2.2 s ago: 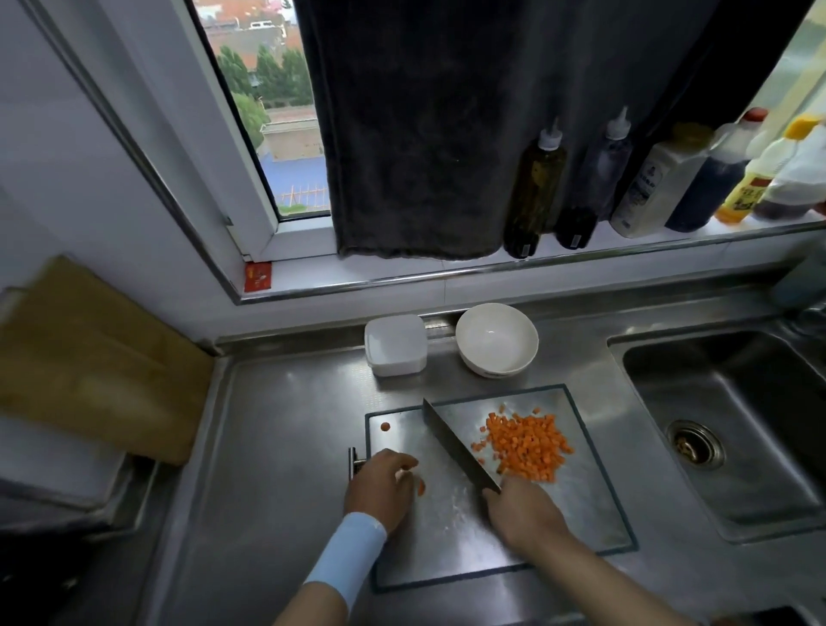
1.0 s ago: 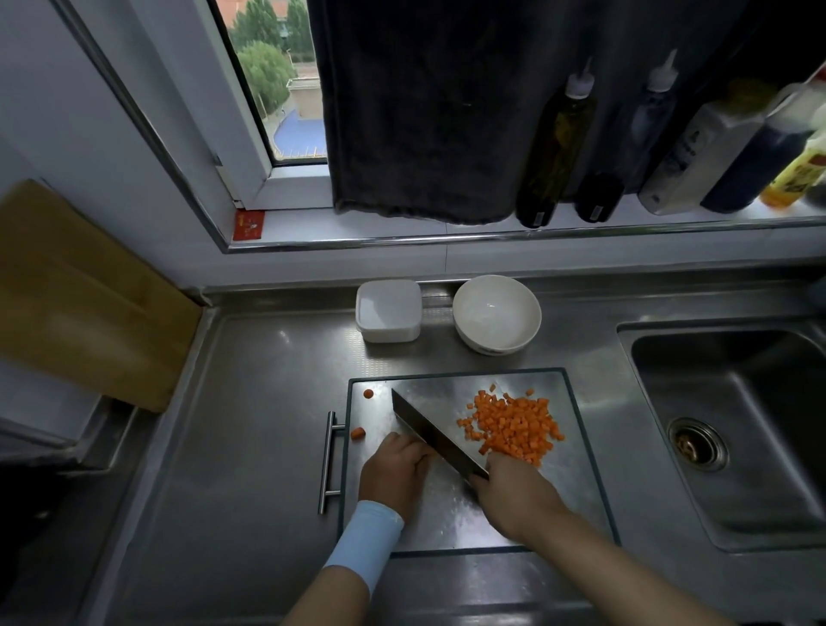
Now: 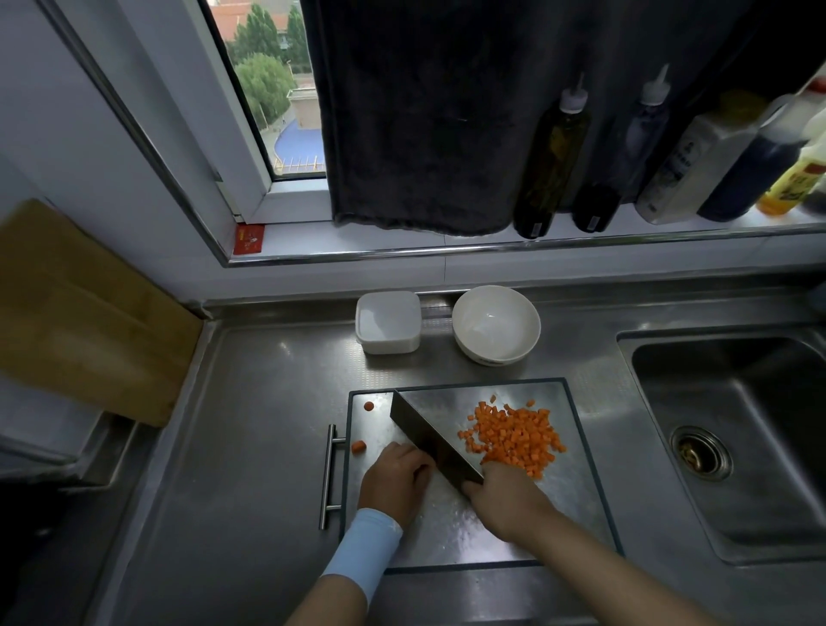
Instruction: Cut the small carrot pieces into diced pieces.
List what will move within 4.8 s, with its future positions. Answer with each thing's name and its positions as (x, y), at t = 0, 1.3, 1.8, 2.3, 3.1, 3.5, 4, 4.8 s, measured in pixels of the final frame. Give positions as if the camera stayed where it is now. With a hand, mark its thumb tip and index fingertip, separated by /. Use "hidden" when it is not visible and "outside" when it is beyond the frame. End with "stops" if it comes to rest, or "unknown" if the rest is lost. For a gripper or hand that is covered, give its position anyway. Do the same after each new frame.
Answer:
steel cleaver: (434, 443) (458, 421) (426, 436) (417, 449) (413, 447) (415, 433) (454, 409) (439, 426)
small carrot piece: (359, 447) (359, 447) (359, 447) (359, 447) (359, 447) (359, 447) (359, 447) (416, 455)
left hand: (429, 465)/(432, 463) (444, 460)/(449, 452) (420, 475)/(420, 470) (415, 478)/(420, 472) (412, 476)/(419, 473) (413, 477)/(418, 476) (431, 429)/(441, 431) (410, 444)/(422, 449)
right hand: (465, 481)/(474, 495) (484, 454)/(491, 468) (451, 472)/(457, 485) (457, 489)/(457, 489) (446, 489)/(449, 495) (438, 479)/(441, 486) (471, 453)/(476, 464) (460, 465)/(464, 477)

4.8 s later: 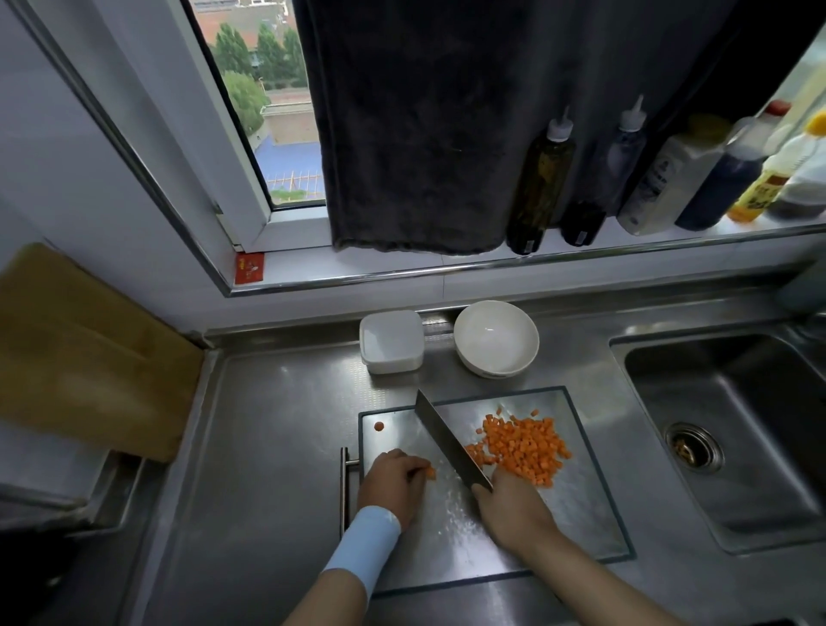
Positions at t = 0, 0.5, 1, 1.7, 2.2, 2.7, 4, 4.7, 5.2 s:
steel cleaver: (452, 443) (442, 462) (434, 458) (428, 458) (439, 443) (444, 447) (425, 447) (424, 446) (438, 458)
left hand: (425, 462)/(436, 466) (420, 479)/(428, 476) (425, 490)/(431, 478) (423, 484)/(429, 473) (427, 487)/(431, 475) (435, 472)/(439, 470) (434, 468)/(439, 464) (428, 473)/(434, 476) (429, 473)/(434, 472)
right hand: (476, 480)/(480, 491) (469, 496)/(472, 503) (466, 494)/(470, 499) (467, 498)/(469, 503) (466, 481)/(471, 493) (472, 484)/(475, 498) (454, 481)/(461, 491) (452, 481)/(460, 494) (472, 502)/(475, 506)

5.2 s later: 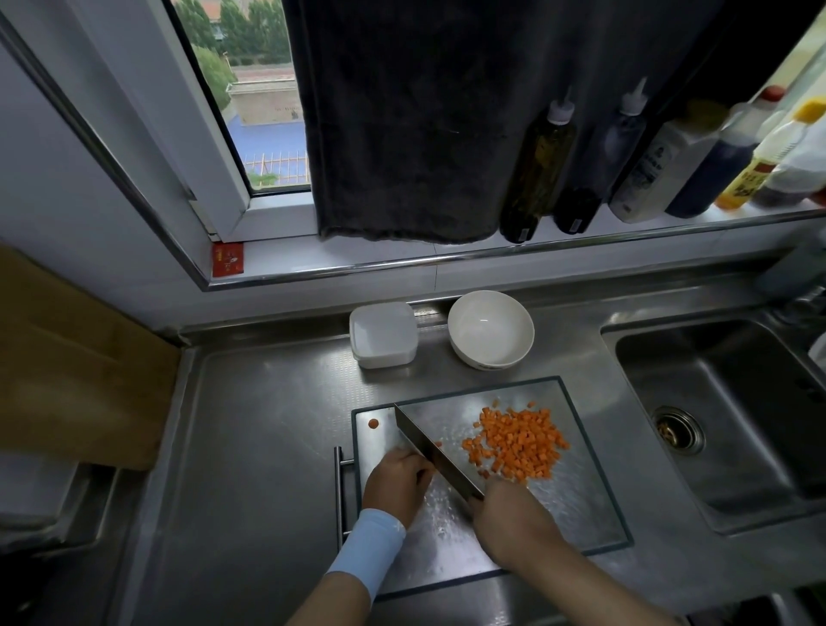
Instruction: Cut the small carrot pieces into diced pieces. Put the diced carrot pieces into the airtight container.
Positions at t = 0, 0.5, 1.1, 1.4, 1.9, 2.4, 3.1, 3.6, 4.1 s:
steel cleaver: (438, 456) (444, 446) (427, 455) (456, 441) (520, 415) (560, 426) (541, 448) (469, 466) (431, 492)
pile of diced carrot: (519, 443) (519, 443) (519, 443) (519, 443) (510, 444) (519, 445) (523, 463) (511, 439) (511, 439)
left hand: (428, 470)/(433, 469) (438, 469)/(439, 460) (409, 471)/(411, 473) (389, 457)/(401, 450) (433, 427)/(443, 405) (469, 424)/(478, 399) (526, 419)/(540, 411) (411, 436)/(433, 428) (391, 493)/(401, 477)
right hand: (475, 499)/(477, 503) (480, 491)/(482, 494) (457, 493)/(465, 501) (480, 482)/(485, 494) (545, 445)/(558, 455) (590, 436)/(602, 443) (586, 460)/(572, 437) (508, 493)/(504, 479) (469, 522)/(460, 509)

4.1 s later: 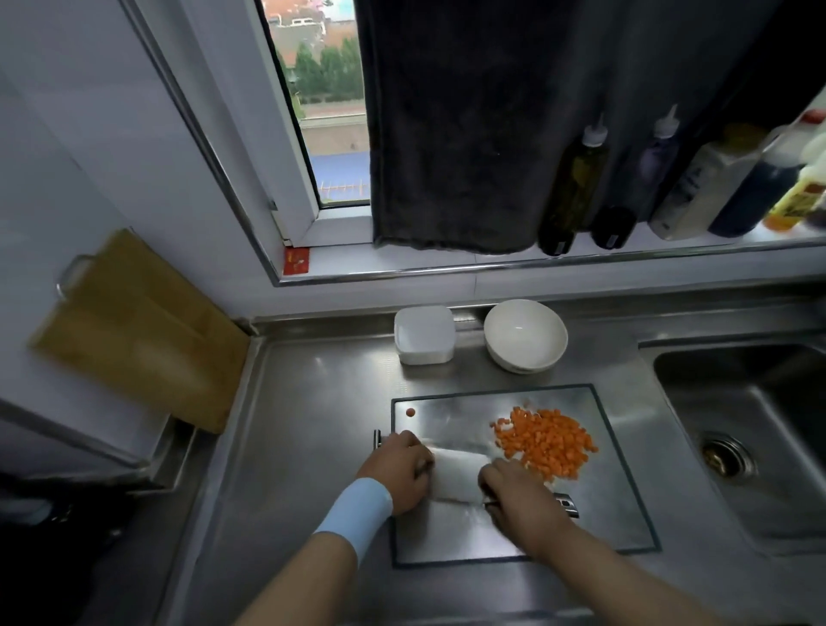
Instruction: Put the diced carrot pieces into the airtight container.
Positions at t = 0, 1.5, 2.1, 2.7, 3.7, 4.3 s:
steel cleaver: (460, 476) (435, 468) stops
square plastic container lid: (425, 329) (435, 342) (383, 323) (367, 396) (353, 397) (353, 397)
square white plastic container: (426, 347) (425, 368) (444, 365) stops
left hand: (423, 469)/(432, 459) (404, 359)/(406, 340) (371, 340)/(360, 305) (352, 368)/(346, 341) (517, 459)/(513, 399) (526, 446)/(528, 433)
right hand: (493, 507)/(486, 493) (416, 354)/(422, 340) (393, 319)/(392, 316) (385, 383)/(385, 353) (552, 461)/(561, 404) (541, 452)/(531, 432)

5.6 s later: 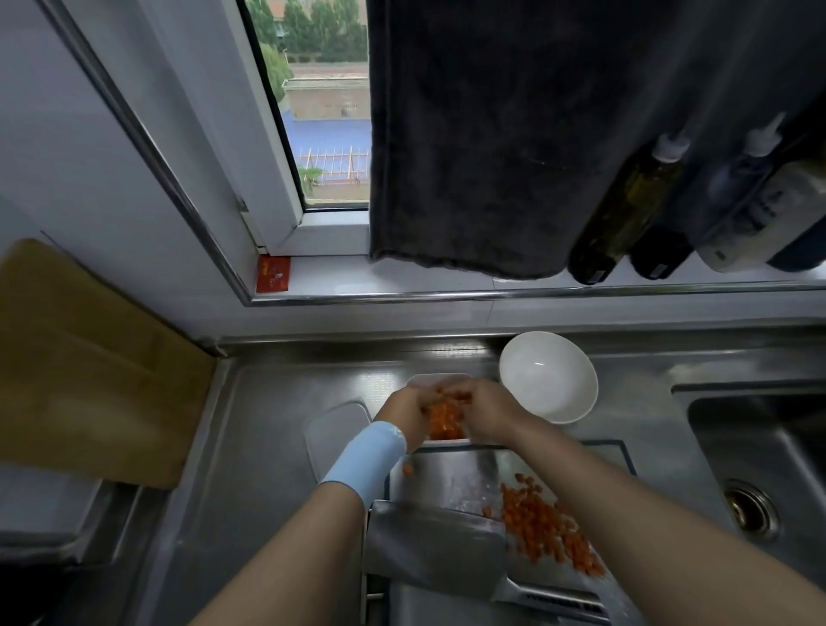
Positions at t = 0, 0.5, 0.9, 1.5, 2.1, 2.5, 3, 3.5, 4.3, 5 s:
steel cleaver: (439, 551) (439, 551) (439, 551) (439, 551) (439, 551) (439, 551) (439, 551) (439, 551) (480, 573) (605, 563)
pile of diced carrot: (445, 418) (461, 415) (550, 533) (547, 518) (539, 500) (530, 484) (469, 398) (456, 419) (466, 412) (466, 412)
left hand: (424, 408)/(439, 409) (441, 425)/(443, 394) (525, 491)/(527, 458) (548, 537)/(539, 484) (540, 512)/(541, 495) (536, 503)/(537, 499) (490, 414)/(487, 398) (441, 400)/(458, 401) (477, 529)/(492, 509) (547, 505)/(567, 503)
right hand: (458, 404)/(436, 392) (482, 423)/(477, 426) (560, 498)/(557, 467) (560, 532)/(561, 478) (541, 519)/(545, 483) (541, 504)/(544, 503) (479, 399)/(476, 391) (474, 400)/(458, 401) (539, 615)/(510, 566) (650, 602)/outside

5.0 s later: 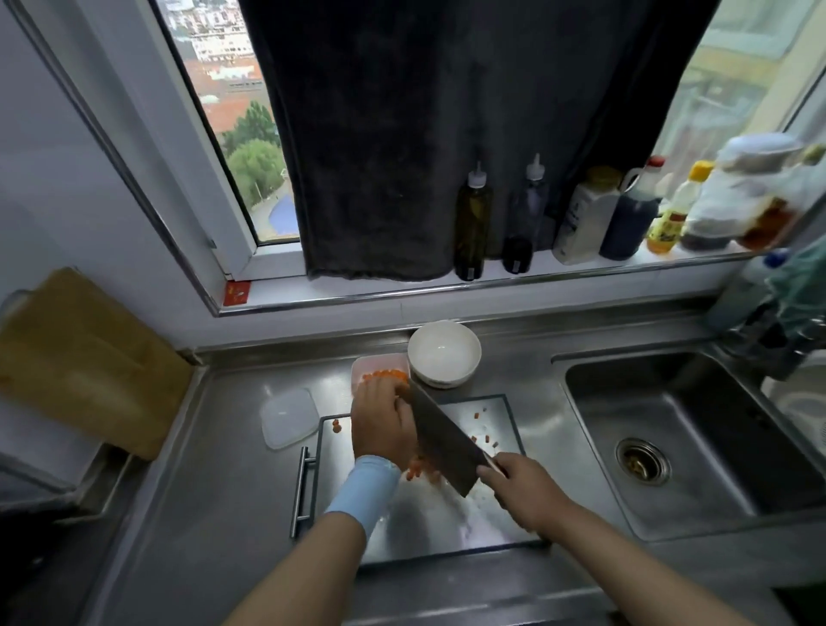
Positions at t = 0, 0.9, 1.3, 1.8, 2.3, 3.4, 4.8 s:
steel cleaver: (443, 439) (503, 441) (457, 447) (442, 447) (423, 427) (400, 342) (550, 440)
left hand: (395, 397)/(405, 392) (460, 428)/(466, 412) (444, 449)/(419, 410) (439, 450)/(419, 415) (429, 438)/(415, 400) (389, 365)/(395, 336) (486, 495)/(494, 461)
right hand: (478, 466)/(487, 483) (515, 490)/(521, 515) (470, 499)/(475, 516) (453, 500)/(456, 518) (430, 480)/(432, 510) (414, 380)/(409, 403) (565, 488)/(570, 510)

